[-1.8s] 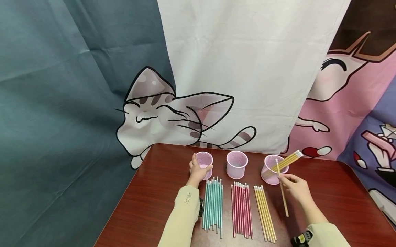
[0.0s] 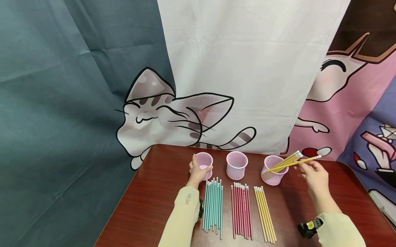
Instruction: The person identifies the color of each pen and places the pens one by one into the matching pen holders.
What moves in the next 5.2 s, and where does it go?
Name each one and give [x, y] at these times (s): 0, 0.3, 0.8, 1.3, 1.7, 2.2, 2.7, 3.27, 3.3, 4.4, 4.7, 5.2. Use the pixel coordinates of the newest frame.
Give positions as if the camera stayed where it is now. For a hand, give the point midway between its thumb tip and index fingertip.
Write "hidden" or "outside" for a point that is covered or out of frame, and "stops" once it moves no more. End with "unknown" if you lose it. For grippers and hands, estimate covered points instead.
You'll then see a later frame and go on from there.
yellow pencil: [295, 163] [302, 161] [293, 168] [288, 168] stops
yellow pencil: [269, 213] [269, 213] [269, 213] [269, 213] [269, 213] [269, 213] [269, 213] [269, 214] [269, 214] [271, 214] [274, 211] [276, 196]
right hand: [302, 164] [308, 160] [302, 167] [300, 168] [292, 175] [271, 203] [270, 208] [270, 207] [270, 207] [269, 208] [273, 206] [276, 191]

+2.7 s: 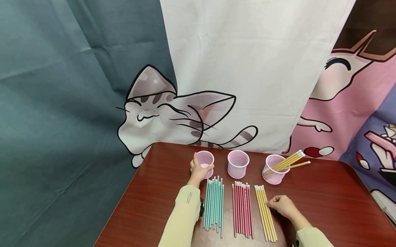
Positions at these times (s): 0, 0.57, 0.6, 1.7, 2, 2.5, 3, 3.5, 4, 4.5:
yellow pencil: [270, 213] [271, 213] [270, 213] [272, 213] [275, 211] [277, 196] [282, 184] [288, 177] [300, 165] [308, 165]
right hand: [271, 207] [271, 206] [271, 206] [270, 207] [274, 206] [277, 190] [286, 181] [293, 172] [304, 163] [311, 163]

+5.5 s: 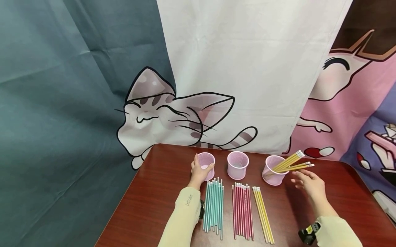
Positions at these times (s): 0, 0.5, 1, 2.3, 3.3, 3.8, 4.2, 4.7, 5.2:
yellow pencil: [266, 215] [266, 215] [266, 215] [273, 218] [278, 218] [280, 208] [283, 201] [289, 190] [294, 177]
right hand: [298, 172] [282, 199] [272, 209] [271, 210] [275, 209] [280, 200] [284, 192] [293, 178] [304, 167]

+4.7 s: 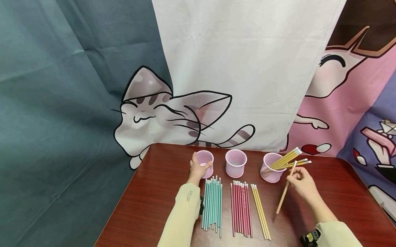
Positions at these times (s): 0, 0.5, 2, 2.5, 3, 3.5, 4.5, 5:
yellow pencil: [286, 187] [292, 174] [290, 165] stops
right hand: [290, 176] [302, 164] [307, 157] [308, 164] [289, 175] [265, 203] stops

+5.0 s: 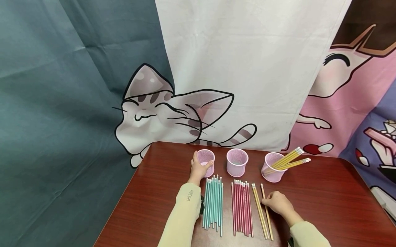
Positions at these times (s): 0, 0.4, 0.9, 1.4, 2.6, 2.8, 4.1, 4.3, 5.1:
yellow pencil: [267, 212] [270, 209] [273, 196] [277, 190] [291, 169] [294, 163] [303, 162] [296, 163] [291, 166]
right hand: [266, 204] [269, 201] [275, 189] [278, 184] [296, 166] [301, 161] [310, 158] [304, 161] [290, 180]

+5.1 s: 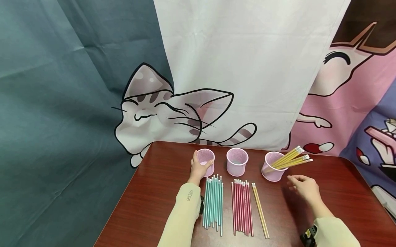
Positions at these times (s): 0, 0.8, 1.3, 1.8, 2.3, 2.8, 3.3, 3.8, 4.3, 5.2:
yellow pencil: [262, 210] [262, 210] [262, 210] [263, 210] [265, 211] [270, 201] [275, 190] [279, 181] [286, 173] [294, 161]
right hand: [290, 179] [264, 201] [262, 203] [262, 204] [264, 203] [270, 194] [277, 183] [283, 175] [289, 171] [299, 161]

